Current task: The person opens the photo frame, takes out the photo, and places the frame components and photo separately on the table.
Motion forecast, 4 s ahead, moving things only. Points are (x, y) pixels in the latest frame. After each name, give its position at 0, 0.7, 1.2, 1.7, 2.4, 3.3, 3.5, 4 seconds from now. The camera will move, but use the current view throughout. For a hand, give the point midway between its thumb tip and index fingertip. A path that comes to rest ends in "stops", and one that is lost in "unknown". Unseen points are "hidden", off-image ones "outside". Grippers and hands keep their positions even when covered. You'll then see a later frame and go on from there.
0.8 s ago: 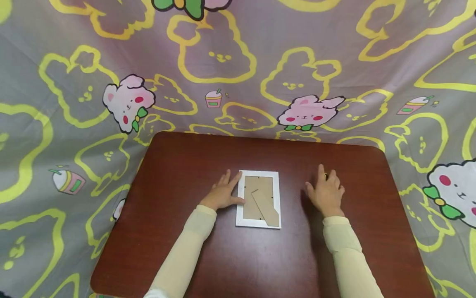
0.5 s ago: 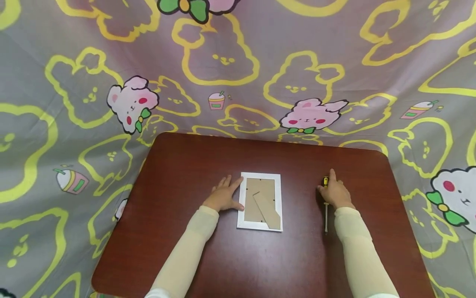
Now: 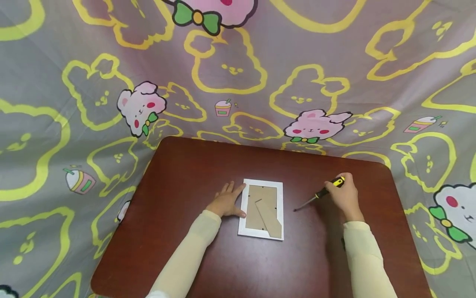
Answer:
black and yellow screwdriver: (318, 195) (287, 195) (283, 196) (278, 196) (277, 198) (263, 190) (263, 190) (277, 200)
right hand: (331, 181) (307, 188) (301, 188) (297, 190) (294, 194) (263, 189) (262, 187) (288, 198)

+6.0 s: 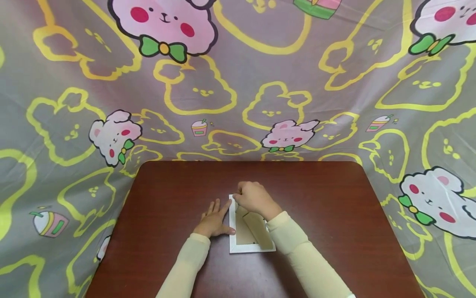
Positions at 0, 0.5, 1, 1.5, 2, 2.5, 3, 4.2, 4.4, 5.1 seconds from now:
black and yellow screwdriver: (244, 203) (245, 203) (245, 204) (253, 209) (259, 219) (257, 219) (253, 224) (249, 205) (250, 207) (252, 215)
right hand: (236, 197) (236, 199) (242, 205) (252, 213) (259, 225) (258, 231) (253, 236) (252, 208) (251, 200) (250, 223)

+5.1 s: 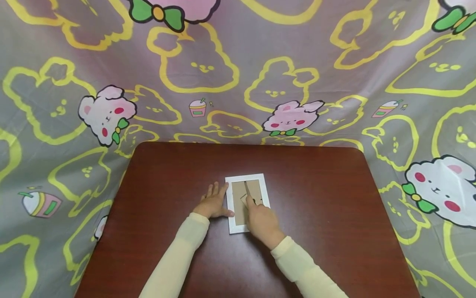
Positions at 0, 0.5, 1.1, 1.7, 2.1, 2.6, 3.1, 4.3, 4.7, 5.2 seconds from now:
black and yellow screwdriver: (251, 199) (248, 189) (250, 187) (252, 185) (265, 187) (244, 199) (235, 203) (237, 205) (238, 208) (240, 203)
right hand: (249, 207) (249, 194) (249, 178) (252, 190) (265, 184) (239, 201) (218, 201) (216, 210) (217, 217) (219, 208)

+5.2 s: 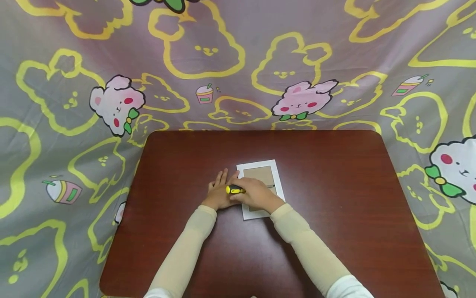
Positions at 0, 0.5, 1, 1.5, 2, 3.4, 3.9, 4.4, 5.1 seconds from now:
black and yellow screwdriver: (250, 189) (264, 185) (253, 189) (248, 189) (260, 178) (276, 172) (278, 168) (271, 172) (264, 175)
right hand: (229, 194) (252, 185) (237, 191) (228, 192) (245, 178) (264, 168) (275, 150) (269, 154) (259, 155)

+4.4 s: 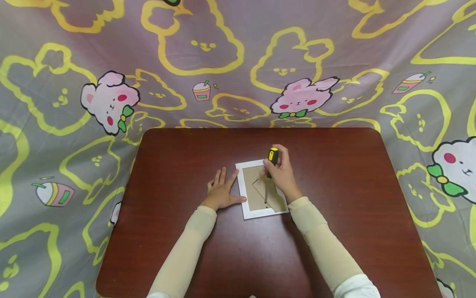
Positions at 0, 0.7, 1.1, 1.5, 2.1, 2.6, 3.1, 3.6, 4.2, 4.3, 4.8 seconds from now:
black and yellow screwdriver: (270, 171) (264, 174) (259, 175) (269, 179) (277, 198) (270, 177) (273, 182) (272, 187) (274, 190) (275, 190) (302, 174)
right hand: (268, 153) (257, 154) (252, 157) (262, 167) (269, 192) (265, 160) (267, 171) (264, 178) (265, 184) (266, 184) (298, 164)

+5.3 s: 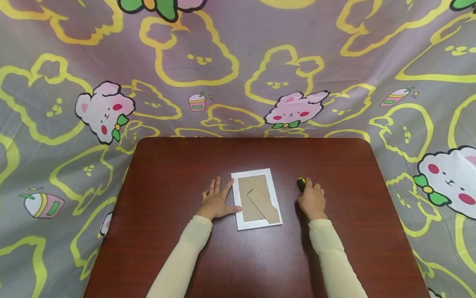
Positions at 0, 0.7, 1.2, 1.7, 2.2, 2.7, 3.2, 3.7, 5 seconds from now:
white photo frame: (256, 199) (255, 198) (257, 189) (257, 182) (254, 181) (244, 182) (246, 189) (263, 193) (278, 206)
right hand: (306, 185) (274, 207) (271, 195) (265, 187) (258, 184) (247, 191) (265, 194) (281, 194) (296, 212)

